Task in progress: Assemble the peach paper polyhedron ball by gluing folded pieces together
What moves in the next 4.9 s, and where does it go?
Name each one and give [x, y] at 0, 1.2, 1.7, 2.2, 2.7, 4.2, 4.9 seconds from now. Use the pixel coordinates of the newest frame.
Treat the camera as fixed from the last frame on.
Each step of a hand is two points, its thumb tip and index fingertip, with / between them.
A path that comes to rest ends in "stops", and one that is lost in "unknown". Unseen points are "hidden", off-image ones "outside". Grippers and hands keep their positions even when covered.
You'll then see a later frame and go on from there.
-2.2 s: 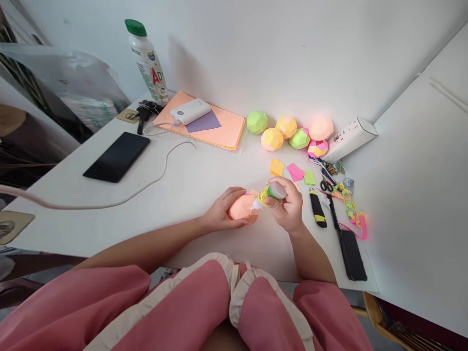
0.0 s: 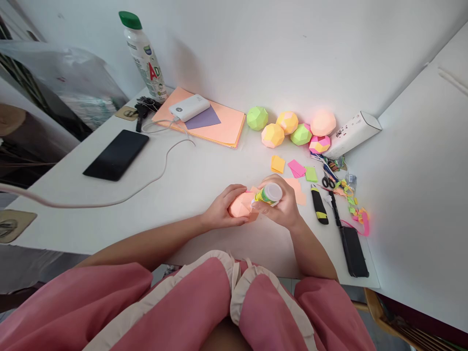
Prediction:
small glue bottle with white nozzle: [266, 195] [269, 188] [269, 183] [267, 184] [267, 186] [265, 185] [269, 183]
right hand: [249, 206]/[260, 192] [262, 188]/[262, 186] [274, 167]/[266, 179] [271, 171]/[264, 182] [269, 173]/[264, 185] [265, 172]/[262, 184] [272, 168]/[266, 179]

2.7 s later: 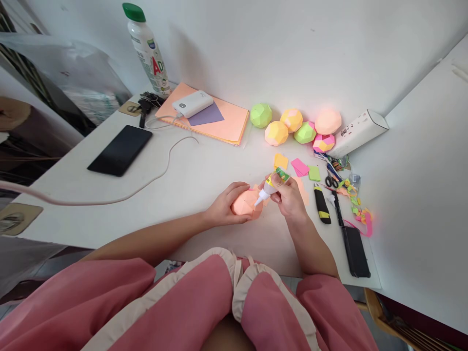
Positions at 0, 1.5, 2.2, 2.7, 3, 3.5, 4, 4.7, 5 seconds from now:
small glue bottle with white nozzle: [271, 184] [269, 184] [273, 182] [269, 184] [271, 183] [267, 186] [302, 163] [324, 157] [311, 161]
right hand: [273, 172]/[268, 183] [269, 171]/[266, 182] [276, 167]/[270, 177] [269, 171]/[264, 181] [273, 170]/[267, 179] [265, 173]/[261, 183] [315, 154]/[306, 158] [324, 156]/[325, 159] [301, 165]/[312, 158]

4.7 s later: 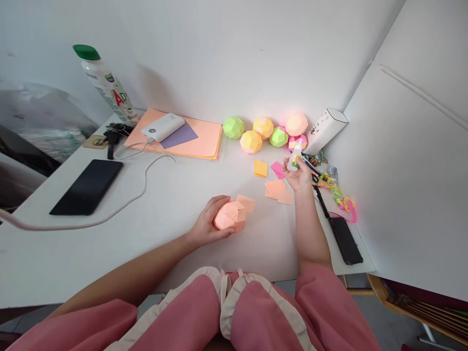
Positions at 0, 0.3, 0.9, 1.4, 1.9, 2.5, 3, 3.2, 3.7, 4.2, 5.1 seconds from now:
peach paper polyhedron ball: [230, 216] [230, 217] [230, 218] [229, 216] [229, 216] [231, 228] [231, 230] [230, 229] [230, 228] [229, 228] [227, 236]
small glue bottle with white nozzle: [295, 156] [286, 161] [277, 168] stops
left hand: [233, 228]/[231, 199] [234, 229]/[231, 199] [231, 236]/[230, 200] [234, 230]/[230, 200] [236, 236]/[235, 203] [238, 248]/[243, 213] [237, 245]/[243, 212] [237, 245]/[243, 211] [236, 245]/[241, 211] [235, 237]/[241, 212] [231, 238]/[242, 228]
right hand: [295, 155]/[297, 157] [279, 166]/[287, 158] [275, 177]/[277, 169] [241, 215]/[234, 209] [237, 222]/[228, 214] [243, 233]/[244, 233] [241, 236]/[245, 234] stops

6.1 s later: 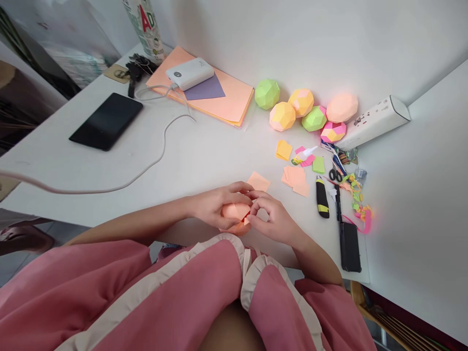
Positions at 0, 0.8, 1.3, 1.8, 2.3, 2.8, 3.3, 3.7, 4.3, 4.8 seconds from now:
peach paper polyhedron ball: [237, 216] [237, 216] [237, 216] [242, 211] [244, 209] [243, 212] [244, 215] [249, 209] stops
left hand: [235, 219]/[254, 213] [236, 225]/[255, 212] [238, 217]/[253, 207] [242, 220]/[255, 197] [246, 219]/[262, 196] [248, 221]/[261, 201] [245, 221]/[262, 206] [247, 225]/[265, 202] [240, 206]/[255, 189] [241, 215]/[259, 197]
right hand: [248, 218]/[252, 219] [249, 216]/[253, 217] [249, 209]/[254, 213] [264, 205]/[255, 203] [255, 208]/[252, 187] [260, 203]/[255, 195] [263, 203]/[252, 191] [265, 199]/[253, 189] [258, 206]/[258, 185] [259, 210]/[255, 192]

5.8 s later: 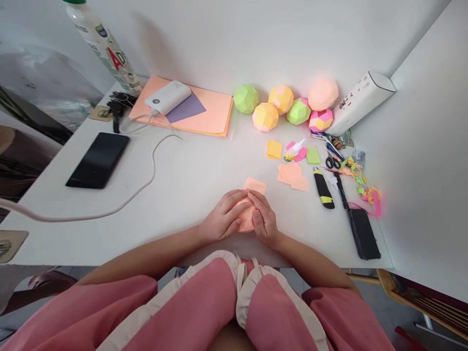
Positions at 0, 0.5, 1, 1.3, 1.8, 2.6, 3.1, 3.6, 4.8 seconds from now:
left hand: [240, 222]/[254, 202] [245, 229]/[255, 202] [245, 225]/[255, 205] [245, 226]/[256, 203] [243, 234]/[254, 202] [229, 206]/[240, 184] [241, 225]/[254, 204] stops
right hand: [256, 212]/[248, 194] [256, 212]/[248, 194] [254, 216]/[248, 196] [248, 223]/[250, 195] [245, 225]/[247, 196] [251, 220]/[251, 195] stops

